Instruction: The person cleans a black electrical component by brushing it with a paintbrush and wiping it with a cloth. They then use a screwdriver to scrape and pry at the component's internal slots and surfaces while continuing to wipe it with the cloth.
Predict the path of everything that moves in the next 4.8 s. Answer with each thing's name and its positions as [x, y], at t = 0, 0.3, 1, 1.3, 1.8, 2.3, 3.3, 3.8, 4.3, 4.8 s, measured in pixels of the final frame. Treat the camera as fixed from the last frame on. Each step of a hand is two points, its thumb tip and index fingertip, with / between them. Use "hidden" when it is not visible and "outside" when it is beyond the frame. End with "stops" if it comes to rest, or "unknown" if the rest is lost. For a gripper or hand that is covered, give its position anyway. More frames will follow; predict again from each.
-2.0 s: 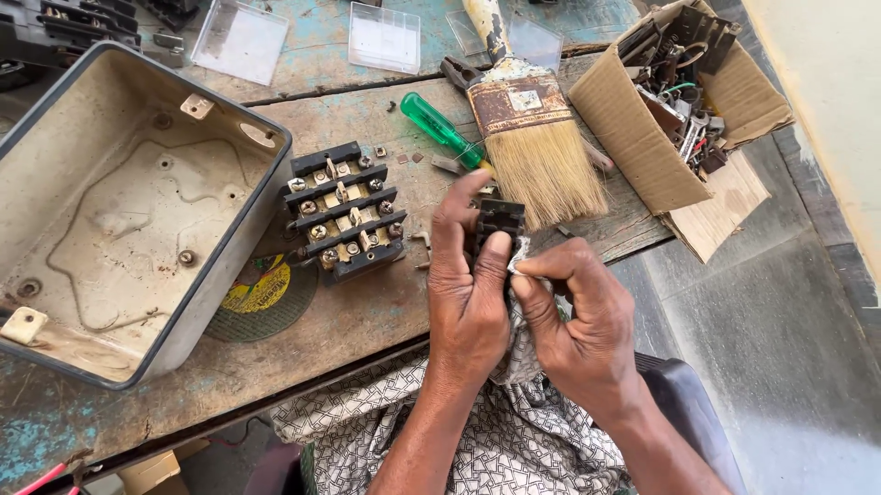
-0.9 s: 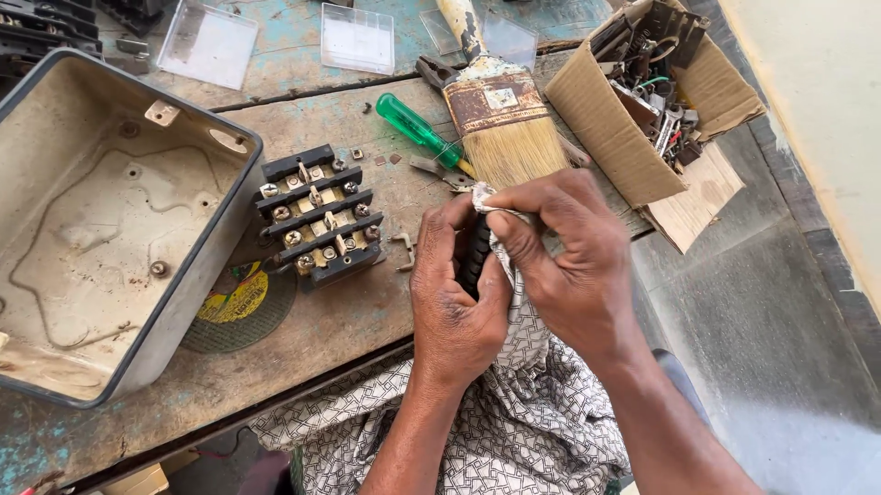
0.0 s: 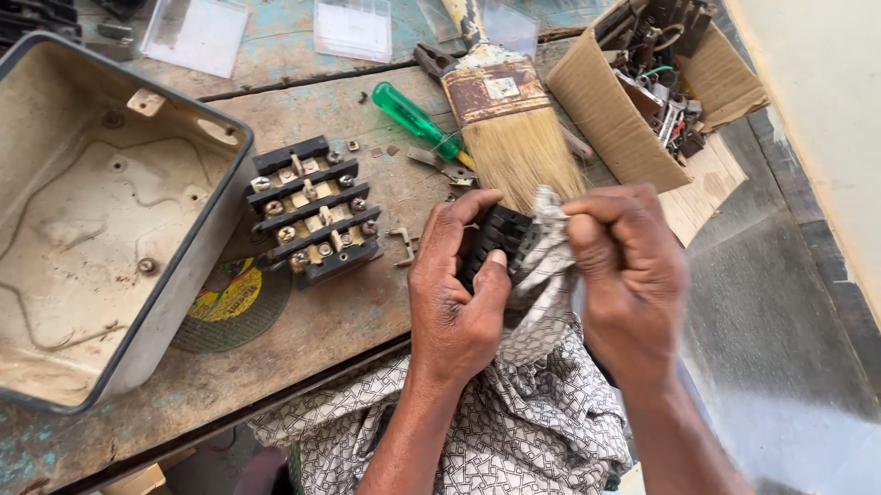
black electrical component: [498, 242] [485, 246] [482, 253] [486, 251] [456, 239] [452, 230] [455, 230] [466, 232] stops
patterned white cloth: [534, 337] [519, 361] [523, 355] [520, 360] [518, 324] [515, 322] [521, 325] stops
green-handled screwdriver: [427, 129] [427, 129] [427, 129] [427, 129] [427, 129] [414, 120] [696, 145] [705, 177] [685, 246] [697, 266]
wide paintbrush: [498, 100] [498, 100] [498, 100] [498, 100] [498, 100] [496, 65] [521, 87] stops
left hand: [497, 261]/[496, 196] [498, 262]/[496, 197] [494, 263]/[497, 202] [506, 247]/[498, 199] [482, 229]/[468, 189] [478, 217]/[460, 180] [483, 219]/[467, 183] [507, 235]/[479, 182] [503, 235]/[477, 186] [507, 229]/[488, 185]
right hand: [567, 224]/[564, 215] [510, 252]/[514, 234] [513, 247]/[519, 227] [524, 255]/[523, 229] [488, 124]/[481, 108] [415, 139]/[411, 95] [721, 134]/[760, 90] [623, 193]/[627, 187] [607, 235]/[615, 227] [607, 256]/[619, 246]

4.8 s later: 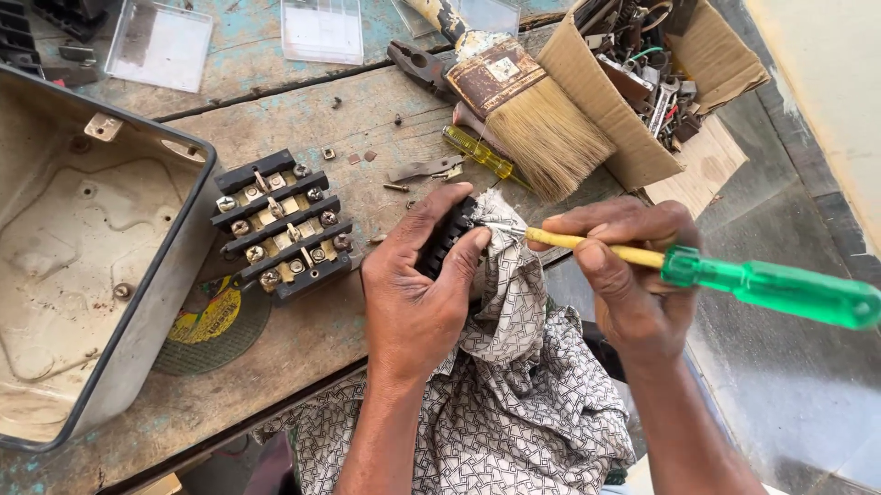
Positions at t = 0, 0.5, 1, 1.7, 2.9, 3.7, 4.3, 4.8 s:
black electrical component: [447, 237] [437, 236] [449, 242] [446, 235] [465, 241] [461, 239] [465, 235] [449, 234]
green-handled screwdriver: [677, 265] [720, 242] [691, 261] [661, 282] [669, 283] [670, 259] [675, 237] [684, 262]
left hand: [488, 231]/[466, 186] [472, 232]/[460, 189] [476, 235]/[468, 194] [473, 241]/[466, 184] [483, 238]/[472, 182] [479, 240]/[462, 181] [481, 242]/[468, 181] [468, 240]/[452, 183]
right hand: [590, 255]/[603, 244] [665, 227]/[664, 229] [598, 248]/[615, 240] [574, 265]/[595, 251] [583, 259]/[602, 247] [580, 232]/[596, 224] [583, 217]/[599, 213] [599, 240]/[621, 231]

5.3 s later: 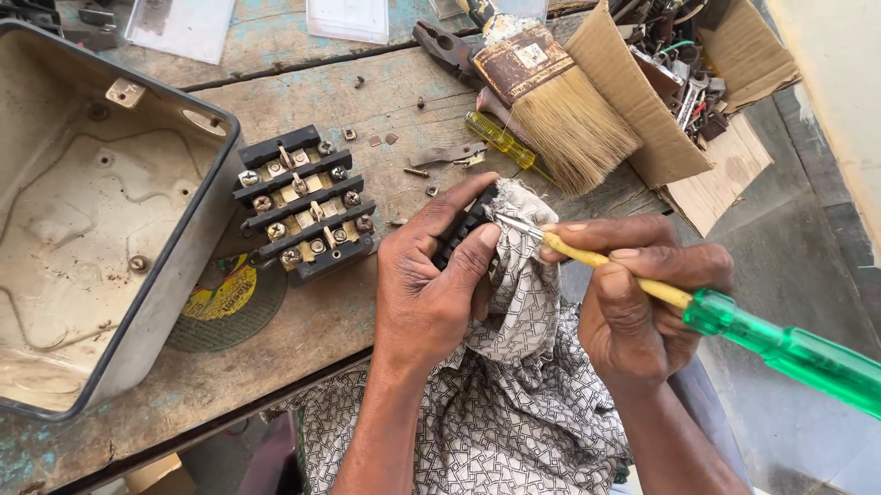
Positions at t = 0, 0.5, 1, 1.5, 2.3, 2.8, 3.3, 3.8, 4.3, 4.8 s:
black electrical component: [465, 228] [475, 226] [468, 225] [464, 228] [517, 222] [470, 227] [467, 227] [470, 231] [454, 214] [456, 219]
patterned white cloth: [523, 327] [527, 328] [524, 328] [515, 331] [543, 334] [534, 327] [524, 330] [525, 331] [515, 332] [516, 336]
green-handled screwdriver: [694, 305] [707, 304] [694, 296] [651, 322] [708, 156] [720, 146] [591, 285] [634, 279] [706, 278] [707, 273]
left hand: [497, 231]/[491, 182] [502, 235]/[493, 180] [498, 227]/[495, 180] [487, 225]/[497, 186] [510, 245]/[508, 179] [500, 223]/[489, 165] [474, 237]/[472, 163] [449, 223]/[465, 162] [469, 217]/[461, 164] [471, 226]/[462, 167]
right hand: [616, 274]/[645, 257] [625, 267]/[643, 257] [635, 271]/[638, 264] [610, 301]/[620, 280] [624, 169]/[618, 167] [685, 140]/[651, 174] [510, 240]/[542, 221] [530, 230]/[564, 224] [640, 248]/[640, 215] [634, 241]/[636, 232]

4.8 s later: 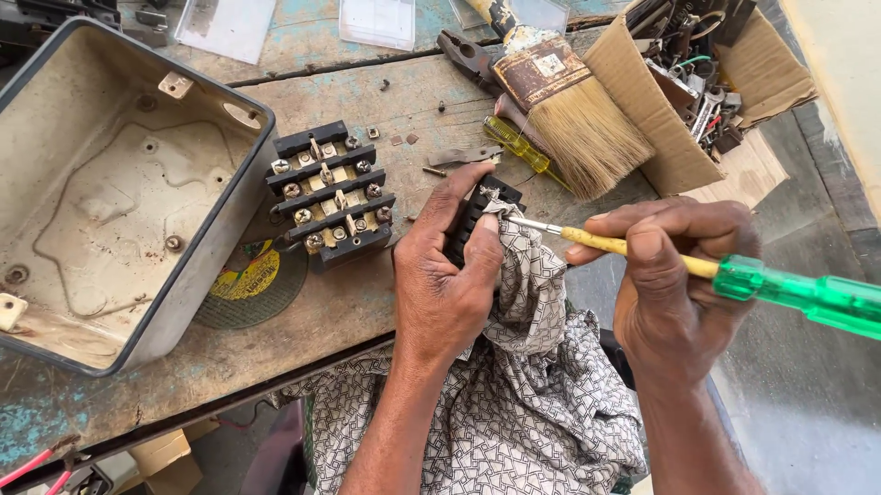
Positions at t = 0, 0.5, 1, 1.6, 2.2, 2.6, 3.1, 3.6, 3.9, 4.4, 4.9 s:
black electrical component: [479, 216] [479, 218] [483, 212] [521, 225] [483, 215] [472, 210] [491, 217] [522, 221] [515, 220] [490, 216] [496, 222]
patterned white cloth: [531, 330] [528, 331] [533, 327] [559, 337] [527, 328] [527, 327] [543, 330] [559, 341] [561, 336] [531, 330] [544, 323]
green-handled screwdriver: [721, 274] [665, 280] [690, 298] [689, 298] [684, 291] [680, 306] [710, 304] [713, 235] [791, 232] [618, 340] [699, 336]
left hand: [494, 222]/[488, 167] [490, 228]/[489, 164] [496, 225]/[487, 164] [522, 231]/[511, 163] [492, 222]/[490, 165] [488, 218]/[476, 159] [504, 223]/[487, 163] [517, 238]/[509, 171] [520, 232]/[511, 176] [499, 226]/[492, 167] [476, 239]/[489, 166]
right hand: [650, 240]/[653, 234] [619, 253]/[617, 256] [622, 259]/[624, 256] [602, 243]/[606, 248] [636, 258]/[588, 254] [634, 268]/[583, 262] [628, 254]/[588, 262] [619, 190]/[586, 216] [695, 194]/[651, 220] [537, 265]/[567, 251] [596, 234]/[633, 244]

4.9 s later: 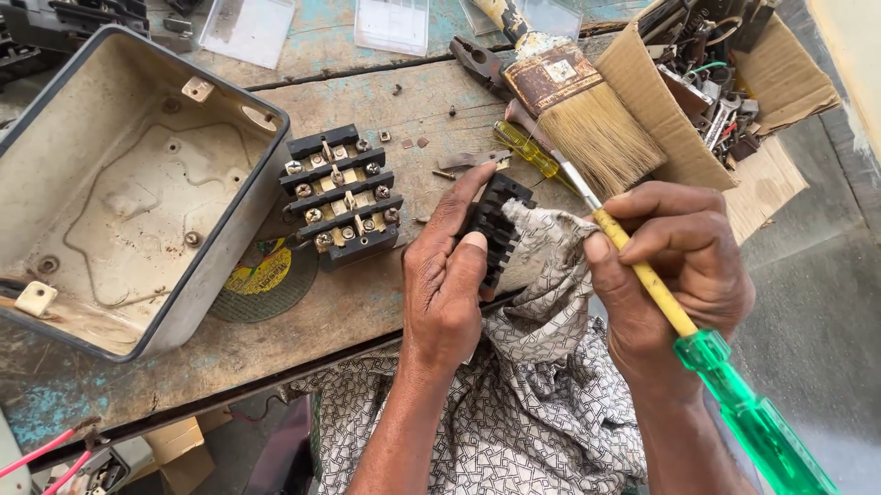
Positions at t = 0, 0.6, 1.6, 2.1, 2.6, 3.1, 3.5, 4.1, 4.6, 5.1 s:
black electrical component: [496, 224] [490, 206] [492, 210] [496, 210] [503, 212] [490, 207] [495, 208] [500, 215] [511, 214] [509, 214]
patterned white cloth: [540, 323] [531, 328] [524, 331] [524, 329] [535, 336] [529, 332] [532, 332] [530, 334] stops
green-handled screwdriver: [692, 338] [784, 324] [676, 321] [690, 301] [684, 312] [772, 276] [727, 301] [708, 288] [666, 339] [691, 329]
left hand: [476, 240]/[489, 169] [499, 218]/[488, 165] [494, 237]/[487, 161] [495, 234]/[492, 169] [508, 234]/[498, 160] [496, 227]/[489, 164] [500, 230]/[490, 173] [501, 237]/[504, 178] [499, 234]/[515, 187] [502, 230]/[522, 179]
right hand: [592, 236]/[629, 246] [654, 281]/[661, 252] [560, 261]/[559, 254] [586, 259]/[583, 257] [559, 243]/[572, 247] [634, 220]/[626, 238] [579, 241]/[590, 250] [563, 249]/[565, 240] [573, 284]/[557, 252] [580, 272]/[565, 244]

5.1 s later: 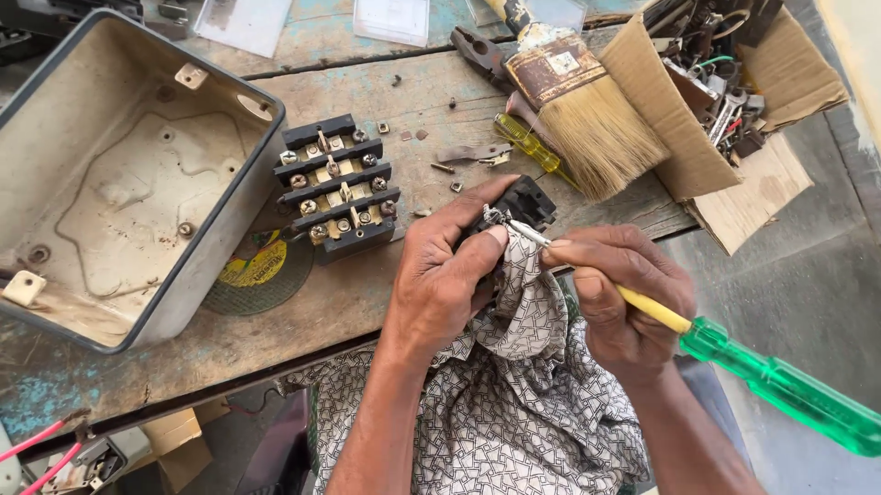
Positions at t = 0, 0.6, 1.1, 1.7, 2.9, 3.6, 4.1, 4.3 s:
black electrical component: [509, 213] [511, 213] [530, 217] [534, 217] [482, 208] [480, 205] [490, 194] [493, 195]
patterned white cloth: [523, 333] [522, 331] [548, 341] [552, 343] [541, 316] [494, 341] [519, 330] [519, 331]
green-handled screwdriver: [691, 331] [680, 331] [722, 226] [735, 189] [714, 318] [555, 332] [737, 352] [730, 333]
left hand: [501, 230]/[522, 178] [504, 234]/[522, 185] [527, 241]/[528, 170] [516, 247]/[536, 179] [446, 222]/[471, 159] [437, 221]/[473, 156] [466, 223]/[482, 166] [462, 225]/[482, 168]
right hand: [580, 273]/[565, 244] [583, 272]/[560, 249] [589, 203]/[564, 220] [603, 193]/[576, 219] [612, 230]/[655, 214] [497, 234]/[501, 234] [665, 283]/[615, 280] [681, 279]/[590, 297]

